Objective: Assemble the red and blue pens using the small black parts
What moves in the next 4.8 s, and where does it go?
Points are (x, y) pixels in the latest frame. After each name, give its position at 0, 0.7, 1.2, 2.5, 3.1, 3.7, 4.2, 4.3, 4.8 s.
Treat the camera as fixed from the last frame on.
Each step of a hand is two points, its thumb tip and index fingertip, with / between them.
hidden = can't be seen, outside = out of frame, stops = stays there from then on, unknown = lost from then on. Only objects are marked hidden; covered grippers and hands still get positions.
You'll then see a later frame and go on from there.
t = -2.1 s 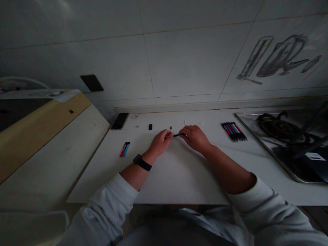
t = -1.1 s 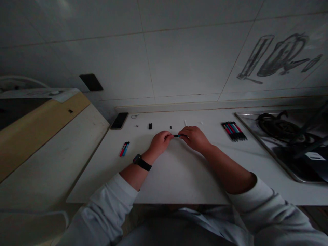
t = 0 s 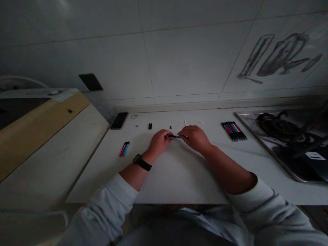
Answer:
blue pen with black grip: (178, 137) (182, 134) (192, 130) (235, 119) (228, 133) (227, 129) (226, 130) stops
left hand: (172, 137)/(173, 137) (178, 140)/(177, 142) (175, 138)/(176, 142) stops
right hand: (180, 136)/(178, 136) (187, 124)/(186, 121) (196, 118)/(198, 117) (239, 106)/(242, 106) (221, 122)/(220, 120) (226, 122)/(225, 120) unknown

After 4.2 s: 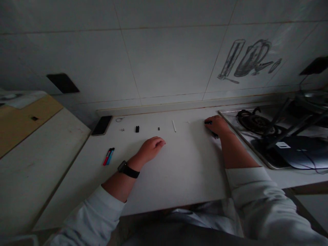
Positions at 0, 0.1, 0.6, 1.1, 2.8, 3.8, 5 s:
blue pen barrel: (111, 156) (111, 156) (111, 156) (111, 156) hidden (158, 145) (156, 132)

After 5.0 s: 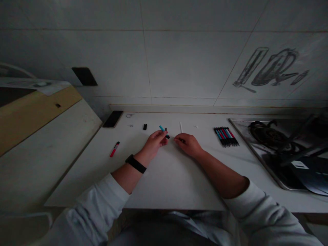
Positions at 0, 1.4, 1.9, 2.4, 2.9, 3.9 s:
blue pen barrel: (164, 132) (167, 134) (167, 134) (175, 141) (175, 140) (186, 133)
tiny white plastic pen part: (197, 126) hidden hidden (181, 135) (178, 136) hidden
left hand: (168, 133)/(167, 135) (169, 135)/(169, 136) (170, 136)/(170, 138) (175, 145)/(175, 146) (175, 145)/(175, 144) (174, 144)/(175, 139)

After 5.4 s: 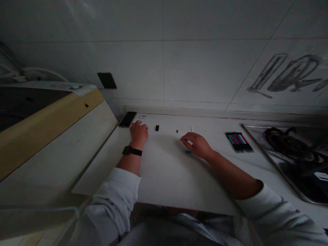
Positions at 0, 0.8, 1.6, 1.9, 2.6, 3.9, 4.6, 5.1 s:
black pen grip section: (158, 128) (161, 128) (185, 135) (184, 137) (185, 139) (182, 138) stops
left hand: (146, 130)/(148, 129) (148, 121)/(148, 122) (176, 136)/(174, 135) (178, 138)/(176, 136) (179, 138)/(177, 142) (178, 137)/(177, 137) stops
right hand: (183, 141)/(180, 141) (164, 129)/(160, 127) (185, 137)/(182, 135) (185, 139)/(184, 137) stops

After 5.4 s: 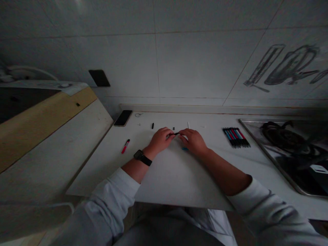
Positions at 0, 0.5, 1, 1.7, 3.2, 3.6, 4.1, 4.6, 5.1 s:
black pen grip section: (175, 134) (168, 127) (169, 127) (177, 135) (176, 134) (176, 134) (174, 133) (175, 134) (177, 135)
thin white ink refill: hidden hidden hidden (189, 126) (189, 126) (189, 129) (189, 130) (189, 132) (183, 134)
small dark spring: (174, 128) (175, 129) (178, 130) (183, 133) hidden hidden hidden hidden hidden
left hand: (174, 136)/(174, 137) (167, 129)/(168, 132) (168, 130)/(168, 132) (176, 138)/(176, 137) stops
right hand: (180, 136)/(178, 134) (178, 130)/(175, 130) (180, 129)/(178, 130) (184, 132)/(186, 133) (194, 133)/(190, 132) (189, 137)/(188, 137) (188, 138)/(187, 138) (190, 132)/(187, 132) (187, 134)/(183, 135)

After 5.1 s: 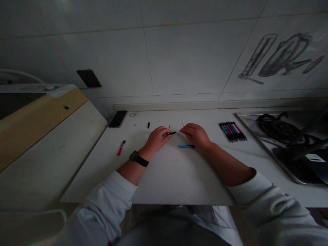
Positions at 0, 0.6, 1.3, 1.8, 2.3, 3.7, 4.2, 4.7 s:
blue pen barrel: (187, 146) (187, 146) (187, 146) (188, 129) (189, 128) (182, 135) stops
thin white ink refill: (179, 131) (176, 136) (176, 125) (177, 127) (178, 129) hidden hidden hidden
right hand: (183, 132)/(179, 133) (179, 137)/(174, 136) (184, 134)/(184, 135) (185, 130)/(184, 130) (186, 128)/(184, 128) (181, 136)/(179, 135) stops

